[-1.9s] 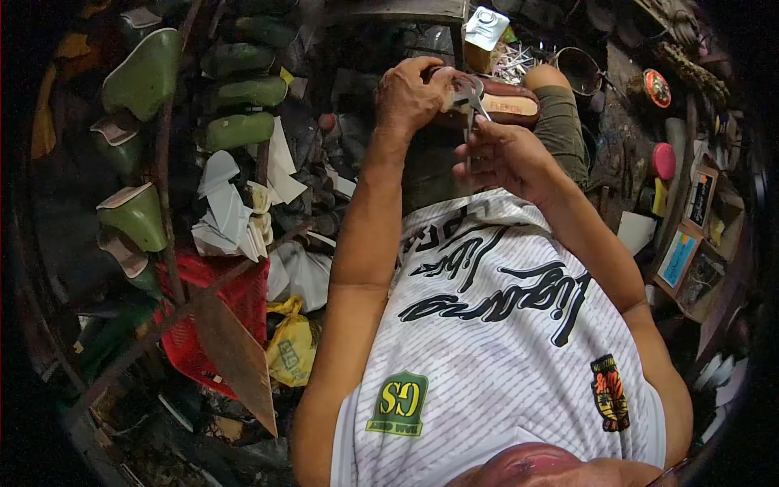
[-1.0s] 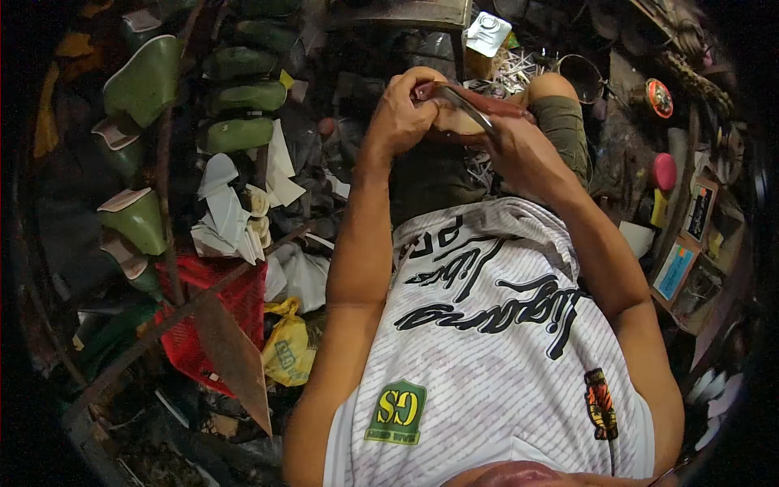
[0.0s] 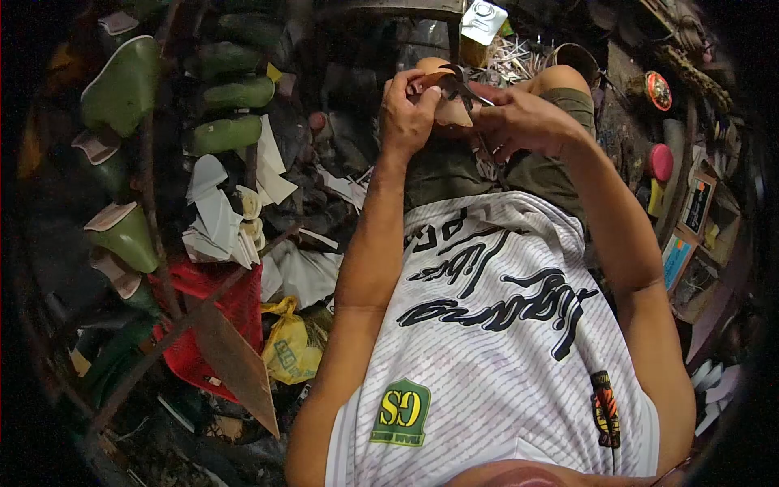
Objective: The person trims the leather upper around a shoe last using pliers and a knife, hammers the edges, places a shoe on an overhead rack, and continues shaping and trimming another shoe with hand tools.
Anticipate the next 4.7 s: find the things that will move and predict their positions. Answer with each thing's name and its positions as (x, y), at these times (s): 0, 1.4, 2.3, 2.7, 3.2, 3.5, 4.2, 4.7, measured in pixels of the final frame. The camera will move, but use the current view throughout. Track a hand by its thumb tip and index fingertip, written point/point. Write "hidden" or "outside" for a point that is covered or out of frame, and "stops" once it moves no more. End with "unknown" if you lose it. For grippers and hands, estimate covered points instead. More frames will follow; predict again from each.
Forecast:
brown leather shoe on a green last: (460, 103) (484, 104) (491, 101) (492, 98) (487, 112) (487, 109) (486, 105) (492, 103)
metal lasting pliers: (470, 110) (496, 114) (491, 108) (484, 102) (536, 119) (530, 64) (504, 112) (481, 111)
left hand: (436, 90)/(421, 75) (445, 76)/(428, 66) (452, 85)/(436, 64) (461, 50)/(445, 55) (469, 90)/(440, 78) (467, 93)/(440, 70) (450, 69)/(455, 69) (437, 65)/(456, 71)
right hand: (474, 115)/(464, 118) (496, 132)/(498, 156) (489, 127)/(484, 124) (485, 116)/(483, 110) (529, 134)/(535, 141) (528, 83)/(531, 96) (503, 121)/(506, 130) (484, 120)/(484, 127)

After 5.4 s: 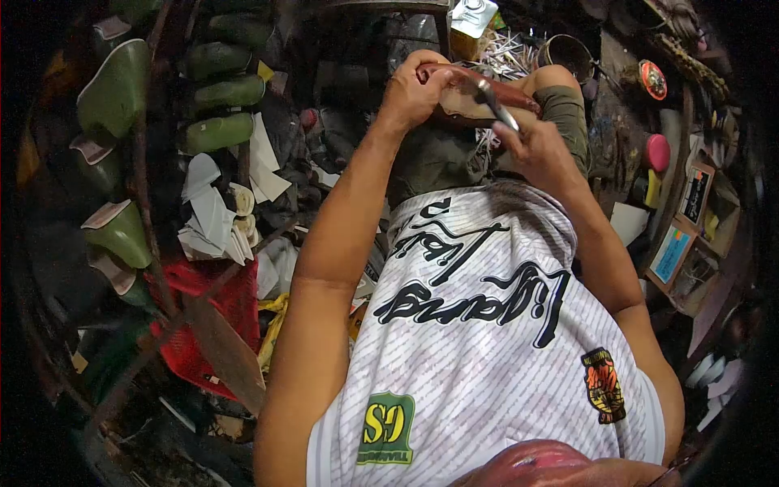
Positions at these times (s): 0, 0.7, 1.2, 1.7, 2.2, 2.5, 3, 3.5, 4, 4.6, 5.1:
brown leather shoe on a green last: (472, 99) (471, 87) (466, 90) (456, 91) (470, 90) (476, 90) (471, 97) (480, 95) (486, 91) (462, 110) (430, 89)
metal lasting pliers: (500, 111) (468, 88) (510, 26) (469, 83) (480, 108) (475, 116) (538, 58) (490, 128) (482, 110) (546, 67) (531, 68)
left hand: (447, 71)/(445, 65) (447, 87)/(446, 62) (449, 86)/(437, 58) (444, 89)/(437, 60) (433, 93)/(429, 62) (439, 95)/(440, 66) (439, 98)/(444, 64) (445, 99)/(445, 67) (456, 66)/(439, 60) (431, 116)/(411, 90) (372, 117)/(363, 91)
right hand: (496, 125)/(503, 128) (474, 105)/(483, 108) (493, 70)/(490, 36) (467, 87)/(473, 86) (499, 128)/(506, 123) (467, 128)/(469, 142) (509, 69)/(510, 68) (485, 140)/(480, 158) (472, 119)/(471, 138) (530, 81)/(535, 87) (495, 106)/(497, 90)

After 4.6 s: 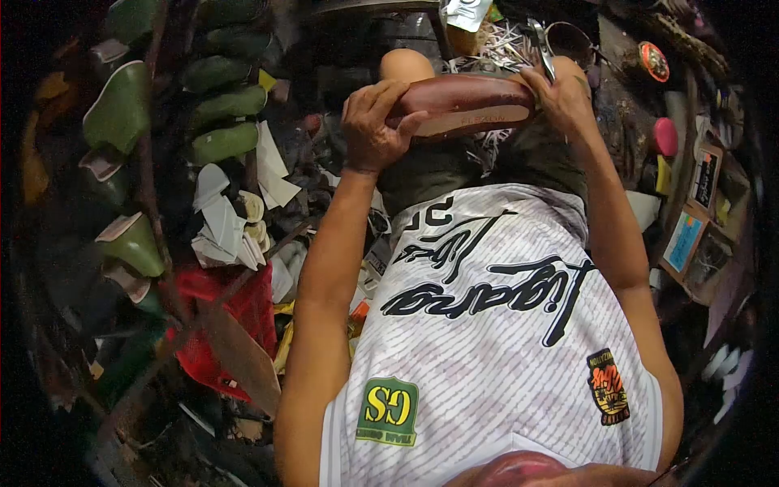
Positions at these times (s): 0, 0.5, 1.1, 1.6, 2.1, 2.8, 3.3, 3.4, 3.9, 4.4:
brown leather shoe on a green last: (460, 106) (426, 87) (436, 69) (421, 105) (449, 105) (465, 107) (457, 110) stops
metal lasting pliers: (543, 56) (525, 58) (585, 71) (542, 46) (524, 37) (513, 53) (470, 45) (467, 46) (512, 85) (464, 44)
left hand: (429, 113)/(407, 89) (368, 119)/(360, 93) (325, 86)/(367, 49) (344, 100)/(352, 88) (412, 100)/(381, 84) (438, 103)/(415, 76) (436, 101)/(414, 79) (435, 100)/(414, 79) (433, 95)/(407, 79) (437, 101)/(410, 83)
right hand: (527, 71)/(534, 77) (492, 99)/(494, 83) (534, 113)/(532, 86) (529, 65)/(531, 69) (511, 24)/(500, 26) (511, 27)/(496, 23) (457, 16)/(467, 36) (453, 19)/(464, 37) (517, 111)/(508, 120) (461, 17)/(464, 35)

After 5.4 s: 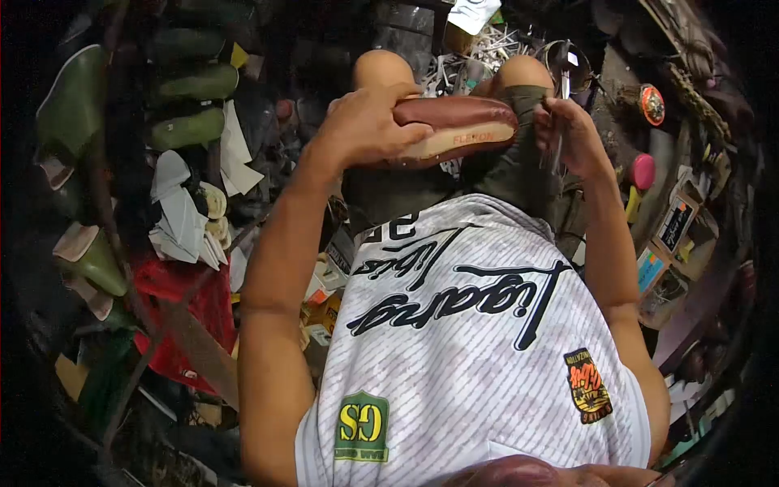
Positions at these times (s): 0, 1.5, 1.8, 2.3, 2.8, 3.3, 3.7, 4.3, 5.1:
brown leather shoe on a green last: (444, 129) (456, 119) (457, 117) (456, 123) (459, 124) (433, 150) (432, 125) (431, 123) (442, 109)
metal lasting pliers: (561, 103) (497, 146) (489, 138) (490, 151) (504, 162) (455, 161) (471, 162) (459, 144) (457, 121)
left hand: (421, 128)/(412, 94) (469, 162)/(422, 121) (462, 153)/(421, 123) (457, 155)/(427, 124) (459, 173)/(418, 129) (396, 144)/(381, 117) (393, 107)/(385, 88) (401, 115)/(360, 92) (408, 95)/(392, 73)
right hand: (554, 89)/(545, 106) (509, 173)/(530, 171) (502, 162)/(520, 164) (518, 166)/(524, 160) (514, 182)/(528, 175) (464, 185)/(469, 178) (477, 187)/(485, 201) (458, 156)/(459, 171) (452, 134)/(450, 138)

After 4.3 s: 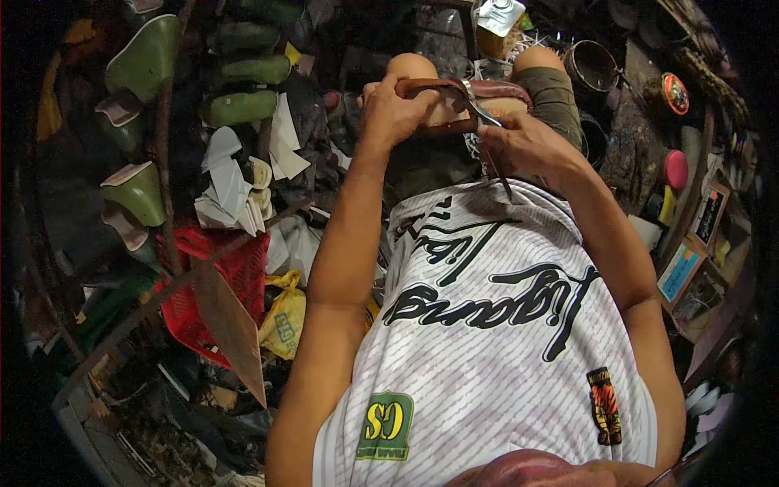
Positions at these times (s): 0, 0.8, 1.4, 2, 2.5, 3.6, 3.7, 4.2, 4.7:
brown leather shoe on a green last: (460, 106) (470, 94) (482, 110) (477, 106) (475, 104) (489, 114) stops
metal lasting pliers: (482, 118) (482, 101) (503, 134) (498, 94) (560, 82) (536, 100) (535, 96) (519, 76) (528, 27)
left hand: (432, 97)/(397, 79) (438, 80)/(426, 64) (467, 92)/(423, 67) (460, 97)/(426, 70) (454, 103)/(427, 71) (473, 110)/(500, 110) (474, 110)/(497, 112) (471, 106)/(496, 111) (479, 100)/(500, 106)
right hand: (481, 127)/(484, 145) (477, 111)/(477, 118) (504, 157)/(507, 163) (503, 107)/(503, 117) (521, 117)/(516, 113) (548, 123)/(563, 121) (545, 116)/(560, 108) (519, 88)/(536, 108) (504, 23)/(510, 24)

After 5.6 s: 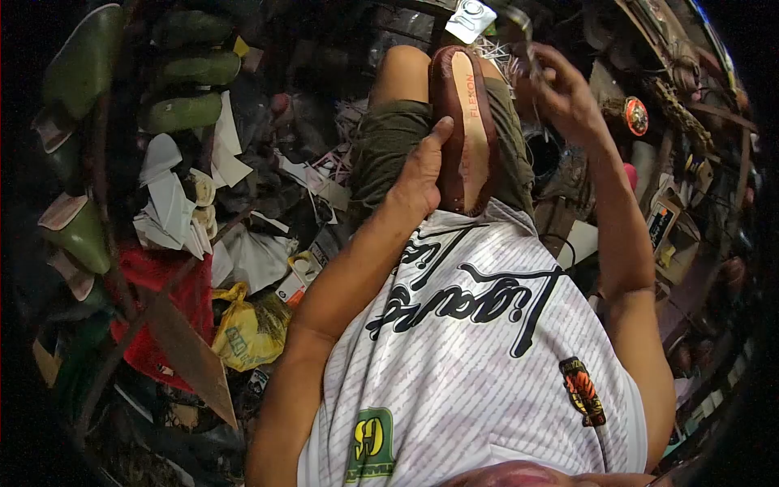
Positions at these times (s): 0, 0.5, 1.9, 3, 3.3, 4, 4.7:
brown leather shoe on a green last: (464, 129) (464, 130) (465, 126) (461, 128) (461, 129) (463, 123) (452, 94)
metal lasting pliers: (528, 51) (512, 123) (499, 73) (494, 79) (492, 59) (538, 43) (576, 121)
left hand: (455, 118)/(472, 124) (456, 120)/(471, 126) (467, 115)/(463, 142) (472, 135)/(469, 152) (475, 138)/(472, 157) (471, 135)/(467, 145) (402, 85)/(421, 60)
right hand: (529, 70)/(523, 64) (527, 143)/(541, 138) (505, 92)/(511, 104) (514, 94)/(518, 104) (510, 72)/(515, 84) (532, 59)/(536, 72) (492, 158)/(516, 130)

